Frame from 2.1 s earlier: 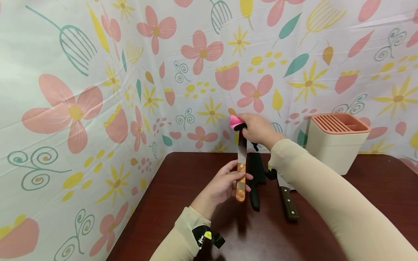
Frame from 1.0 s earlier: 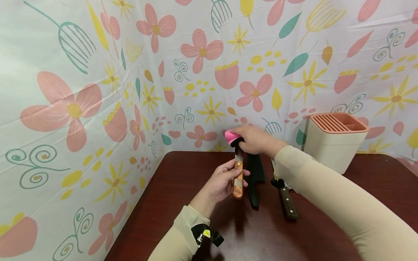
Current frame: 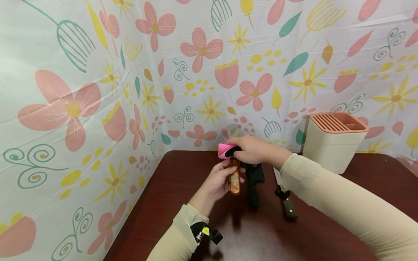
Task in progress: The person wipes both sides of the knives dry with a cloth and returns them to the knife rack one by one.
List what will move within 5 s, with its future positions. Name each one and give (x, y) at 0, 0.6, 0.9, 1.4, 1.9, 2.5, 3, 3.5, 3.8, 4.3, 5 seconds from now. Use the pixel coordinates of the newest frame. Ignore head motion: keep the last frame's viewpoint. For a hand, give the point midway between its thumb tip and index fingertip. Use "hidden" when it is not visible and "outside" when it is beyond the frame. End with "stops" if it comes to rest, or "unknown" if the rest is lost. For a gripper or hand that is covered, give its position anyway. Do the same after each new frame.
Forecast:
pink and black cloth: (229, 152) (233, 153) (237, 153) (243, 153) (246, 128) (242, 121) (237, 130) (234, 137) (235, 141) (234, 146) (233, 152)
right hand: (235, 150) (236, 151) (239, 149) (242, 147) (248, 121) (249, 118) (244, 127) (242, 135) (243, 139) (242, 145) (241, 151)

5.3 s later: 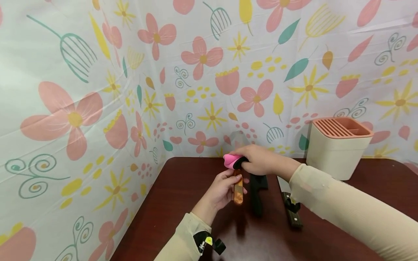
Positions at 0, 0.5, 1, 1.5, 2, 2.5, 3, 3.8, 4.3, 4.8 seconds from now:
slim knife with orange wooden handle: (238, 171) (238, 172) (238, 171) (234, 172) (231, 158) (232, 159) (234, 161) (236, 152) stops
pink and black cloth: (234, 162) (237, 162) (240, 162) (238, 163) (236, 176) (237, 190) (240, 202) (249, 165) (233, 164) (235, 167)
left hand: (250, 173) (249, 172) (247, 169) (241, 165) (241, 164) (241, 164) (242, 165) (245, 166) stops
right hand: (242, 159) (239, 160) (242, 157) (240, 161) (241, 174) (244, 187) (248, 198) (252, 160) (241, 163) (244, 167)

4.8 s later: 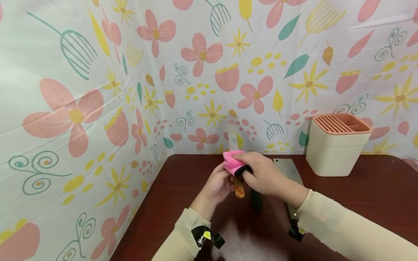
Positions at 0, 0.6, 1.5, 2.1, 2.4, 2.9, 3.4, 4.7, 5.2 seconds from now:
slim knife with orange wooden handle: (234, 148) (232, 155) (234, 156) (236, 164) (234, 171) (233, 147) (232, 155) (232, 159) (231, 159)
pink and black cloth: (235, 164) (238, 180) (251, 173) (236, 155) (232, 159) (234, 163) (237, 171) (248, 201) (285, 205)
right hand: (244, 163) (244, 178) (254, 168) (243, 151) (242, 157) (245, 163) (247, 172) (258, 200) (292, 200)

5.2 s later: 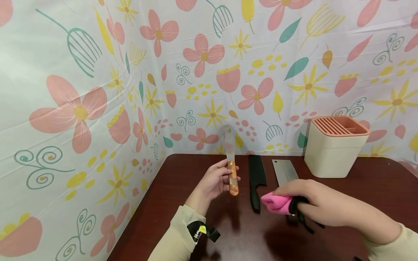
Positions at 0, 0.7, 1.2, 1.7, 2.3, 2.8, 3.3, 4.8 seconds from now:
slim knife with orange wooden handle: (231, 159) (232, 159) (235, 161) (235, 159) (236, 162) (246, 163) (249, 165) (265, 126)
pink and black cloth: (284, 204) (361, 201) (355, 204) (362, 207) (364, 206) (365, 206) (365, 207) (369, 213)
left hand: (239, 163) (241, 166) (244, 168) (244, 165) (245, 170) (243, 169) (241, 166) (258, 112)
right hand: (291, 200) (370, 197) (365, 203) (357, 201) (356, 198) (357, 199) (357, 199) (352, 141)

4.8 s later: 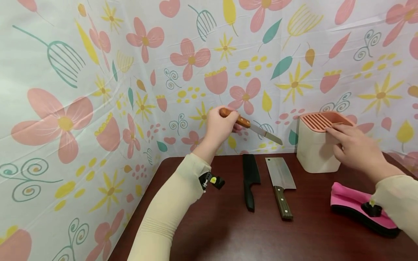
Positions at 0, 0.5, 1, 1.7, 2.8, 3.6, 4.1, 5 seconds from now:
slim knife with orange wooden handle: (251, 126) (267, 104) (289, 92) (292, 92) (302, 90) (307, 100) (310, 107) (311, 109)
left hand: (245, 112) (259, 86) (285, 70) (288, 70) (308, 65) (323, 101) (324, 109) (321, 103)

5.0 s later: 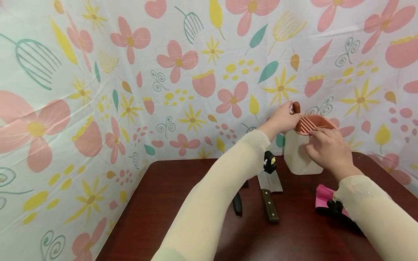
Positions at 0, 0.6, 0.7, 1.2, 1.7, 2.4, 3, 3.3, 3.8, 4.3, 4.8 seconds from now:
slim knife with orange wooden handle: (297, 112) (297, 122) stops
pink and black cloth: (330, 205) (330, 205) (330, 205) (330, 205) (334, 203) (327, 205) (324, 201) (324, 200) (324, 200) (323, 196) (290, 164)
black knife: (240, 193) (240, 193) (240, 193) (240, 193) (240, 193) (232, 189) (230, 188) (229, 184) (229, 184) (222, 183) (204, 186)
left hand: (306, 107) (274, 147) (264, 159) (239, 187) (240, 193) (243, 192) (242, 188) (243, 183) (243, 182) (240, 181) (238, 181)
right hand: (316, 138) (316, 139) (316, 138) (321, 169) (333, 206) (341, 212) (337, 205) (338, 204) (337, 202) (336, 193) (296, 154)

